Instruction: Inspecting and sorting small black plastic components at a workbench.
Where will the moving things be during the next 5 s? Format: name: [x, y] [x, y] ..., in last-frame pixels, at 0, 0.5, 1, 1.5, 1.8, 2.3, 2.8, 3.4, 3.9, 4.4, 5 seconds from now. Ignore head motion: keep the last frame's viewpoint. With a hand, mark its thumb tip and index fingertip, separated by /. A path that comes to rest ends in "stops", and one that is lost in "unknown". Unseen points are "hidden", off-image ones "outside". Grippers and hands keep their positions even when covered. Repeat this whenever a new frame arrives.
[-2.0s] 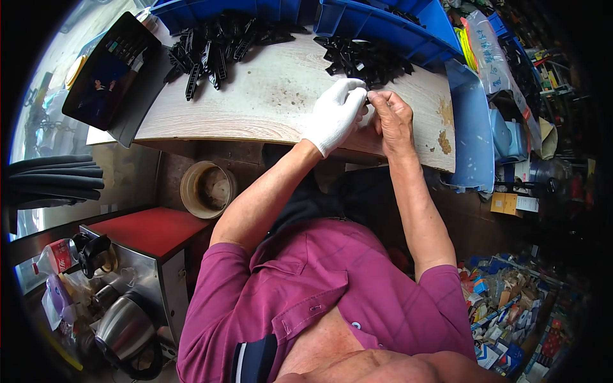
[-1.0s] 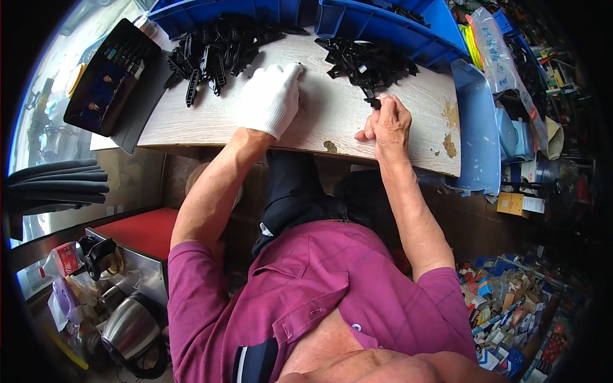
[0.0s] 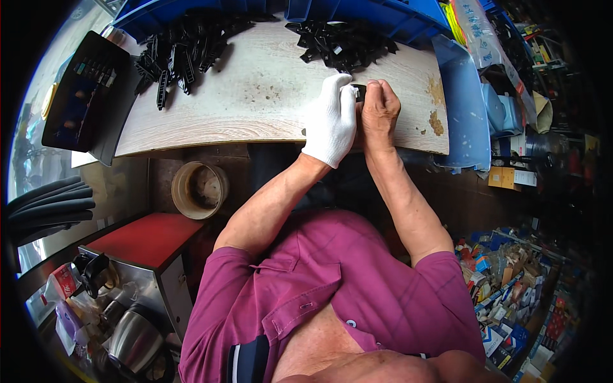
small black plastic clip: hidden hidden hidden hidden hidden hidden [340, 82] [343, 91] [352, 85] [353, 84] [359, 83]
long black plastic housing: hidden hidden hidden hidden hidden hidden hidden hidden hidden [273, 52] [330, 93]
left hand: [349, 91]/[348, 79] [340, 86]/[338, 74] [355, 92]/[351, 78] [339, 88]/[342, 84] [337, 90]/[344, 86] [313, 56]/[311, 53] [337, 70]/[341, 69] [314, 66]/[304, 59] [247, 54]/[242, 52] [271, 59]/[270, 40] [319, 96]/[318, 86]
right hand: [370, 82]/[367, 99] [368, 82]/[364, 97] [373, 84]/[369, 99] [357, 94]/[353, 82] [356, 92]/[354, 82] [459, 84]/[453, 88] [348, 74]/[343, 71] [349, 80]/[342, 88] [359, 74]/[358, 90] [360, 73]/[356, 88] [368, 71]/[359, 89]

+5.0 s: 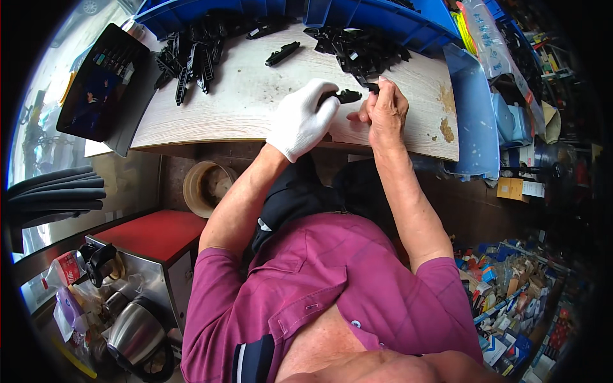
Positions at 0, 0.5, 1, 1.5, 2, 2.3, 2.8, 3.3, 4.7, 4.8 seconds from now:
small black plastic clip: [373, 88] [369, 92] [404, 90] hidden hidden hidden hidden hidden hidden hidden
long black plastic housing: [345, 97] [364, 93] [393, 88] hidden hidden hidden hidden hidden hidden hidden
long black plastic housing: [283, 54] [283, 54] [276, 51] [292, 55] [298, 59] [285, 68] [285, 68] [292, 64] [404, 82] [414, 80]
small black plastic clip: hidden hidden [359, 78] [359, 78] [360, 80] [363, 79] [362, 86] [364, 89] [415, 88] [423, 87]
left hand: [334, 100]/[333, 90] [354, 90]/[355, 80] [311, 49]/[300, 44] [298, 72]/[292, 68] [315, 72]/[313, 61] [349, 79]/[358, 66] [358, 77]/[356, 68] [303, 64]/[288, 51] [284, 34]/[272, 28] [274, 35]/[263, 31]
right hand: [382, 77]/[373, 94] [376, 82]/[372, 98] [414, 83]/[407, 99] [386, 77]/[390, 82] [362, 83]/[366, 84] [364, 86]/[365, 89] [369, 80]/[360, 85] [371, 79]/[366, 97] [421, 83]/[414, 97] [431, 83]/[423, 94]

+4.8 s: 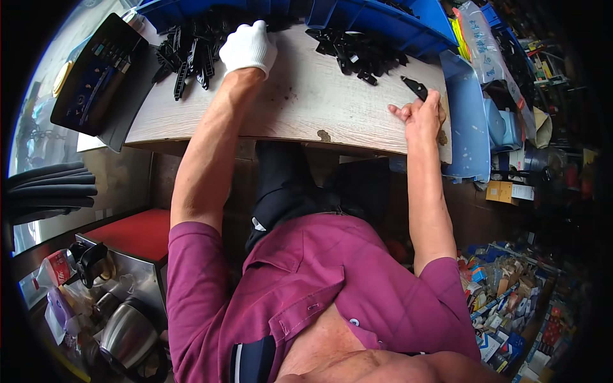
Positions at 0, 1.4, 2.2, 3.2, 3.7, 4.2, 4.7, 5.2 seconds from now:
long black plastic housing: [270, 28] [270, 28] [319, 65] [372, 100] [438, 92] hidden hidden hidden
small black plastic clip: [368, 78] hidden [370, 89] [376, 101] [447, 100] hidden hidden hidden
long black plastic housing: hidden hidden hidden hidden hidden [299, 44] [311, 56] [302, 59]
small black plastic clip: hidden hidden hidden hidden hidden hidden [386, 70] [391, 84]
left hand: [280, 33]/[269, 29] [357, 84]/[359, 81] [307, 70]/[305, 62] [362, 93]/[361, 85] [284, 27]/[284, 23] [294, 46]/[291, 41] [306, 61]/[300, 55] [313, 63]/[309, 49]
right hand: [429, 89]/[421, 99] [369, 89]/[364, 96] [379, 84]/[370, 98] [383, 93]/[380, 109] [455, 96]/[446, 101] [391, 73]/[397, 77] [383, 67]/[388, 72] [392, 77]/[394, 86]

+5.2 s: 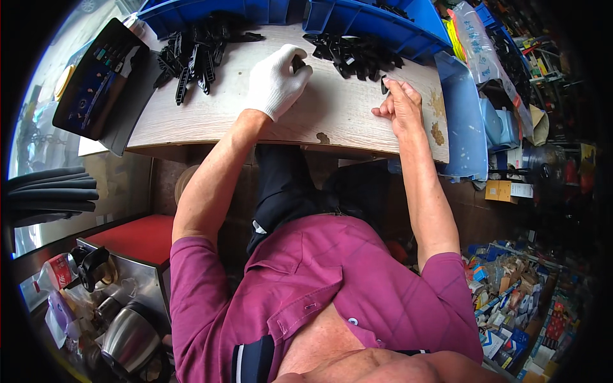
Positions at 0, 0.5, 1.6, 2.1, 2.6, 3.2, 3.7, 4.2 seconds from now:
long black plastic housing: [297, 64] [270, 69] [285, 68] [345, 100] [356, 102] [374, 88] hidden hidden
small black plastic clip: [384, 85] [354, 93] [351, 93] [357, 94] [360, 102] [385, 93] hidden hidden
left hand: [307, 68]/[303, 54] [315, 82]/[312, 65] [281, 73]/[275, 72] [336, 99]/[337, 95] [350, 97]/[352, 89] [228, 57]/[227, 55] [271, 72]/[266, 73] [294, 76]/[296, 66]
right hand: [385, 78]/[388, 87] [357, 88]/[359, 96] [357, 84]/[344, 97] [364, 87]/[358, 103] [364, 94]/[360, 108] [393, 83]/[390, 104] [431, 88]/[428, 96] [371, 71]/[375, 75]

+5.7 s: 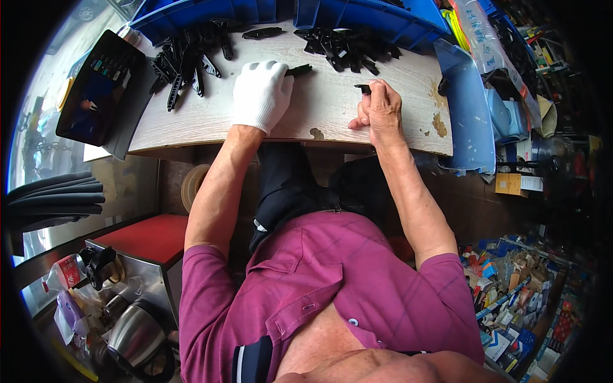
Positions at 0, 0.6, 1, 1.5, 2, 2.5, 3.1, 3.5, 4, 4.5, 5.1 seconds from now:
long black plastic housing: [298, 71] [363, 96] [364, 95] [437, 86] hidden hidden hidden hidden hidden hidden hidden
small black plastic clip: [364, 89] [372, 93] [377, 94] [446, 92] hidden hidden hidden hidden hidden hidden hidden
long black plastic housing: [262, 33] [262, 33] [262, 33] [277, 35] [274, 64] [298, 74] [294, 74] [294, 74] [294, 74] [305, 70] [349, 94]
small black plastic clip: hidden hidden hidden hidden [366, 64] [367, 66] [363, 66] [373, 75] [353, 78] [348, 88] [359, 89]
left hand: [288, 77]/[283, 70] [349, 93]/[351, 84] [343, 72]/[340, 60] [274, 40]/[266, 34] [281, 73]/[275, 51] [290, 78]/[284, 67] [340, 93]/[335, 81] [350, 93]/[341, 76] [348, 85]/[344, 89] [314, 79]/[306, 64] [338, 95]/[338, 90]
right hand: [369, 78]/[365, 95] [377, 84]/[371, 98] [385, 85]/[380, 100] [455, 86]/[445, 92] [370, 68]/[380, 70] [366, 66]/[374, 69] [365, 67]/[375, 66] [368, 66]/[372, 73] [352, 75]/[352, 84] [352, 79]/[352, 95] [366, 80]/[359, 92]

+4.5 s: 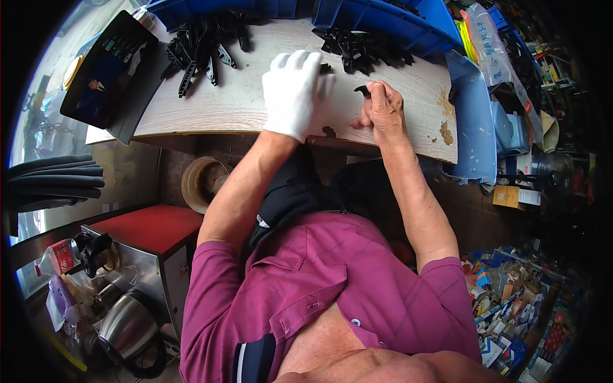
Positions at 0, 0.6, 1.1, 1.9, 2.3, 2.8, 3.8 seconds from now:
long black plastic housing: [323, 68] [365, 95] [373, 98] [455, 98] [445, 84] stops
small black plastic clip: [363, 90] [374, 91] [377, 98] hidden hidden hidden hidden
small black plastic clip: hidden hidden hidden hidden [342, 62] [364, 82] [372, 88]
left hand: [331, 78]/[324, 62] [353, 95]/[353, 91] [368, 88]/[367, 80] [330, 56]/[330, 53] [345, 67]/[346, 53] [356, 81]/[360, 73] [233, 66]/[225, 63]
right hand: [367, 81]/[366, 97] [381, 83]/[373, 95] [382, 91]/[380, 103] [465, 94]/[456, 100] [389, 69]/[380, 80] [368, 78]/[367, 89] [382, 77]/[368, 94]

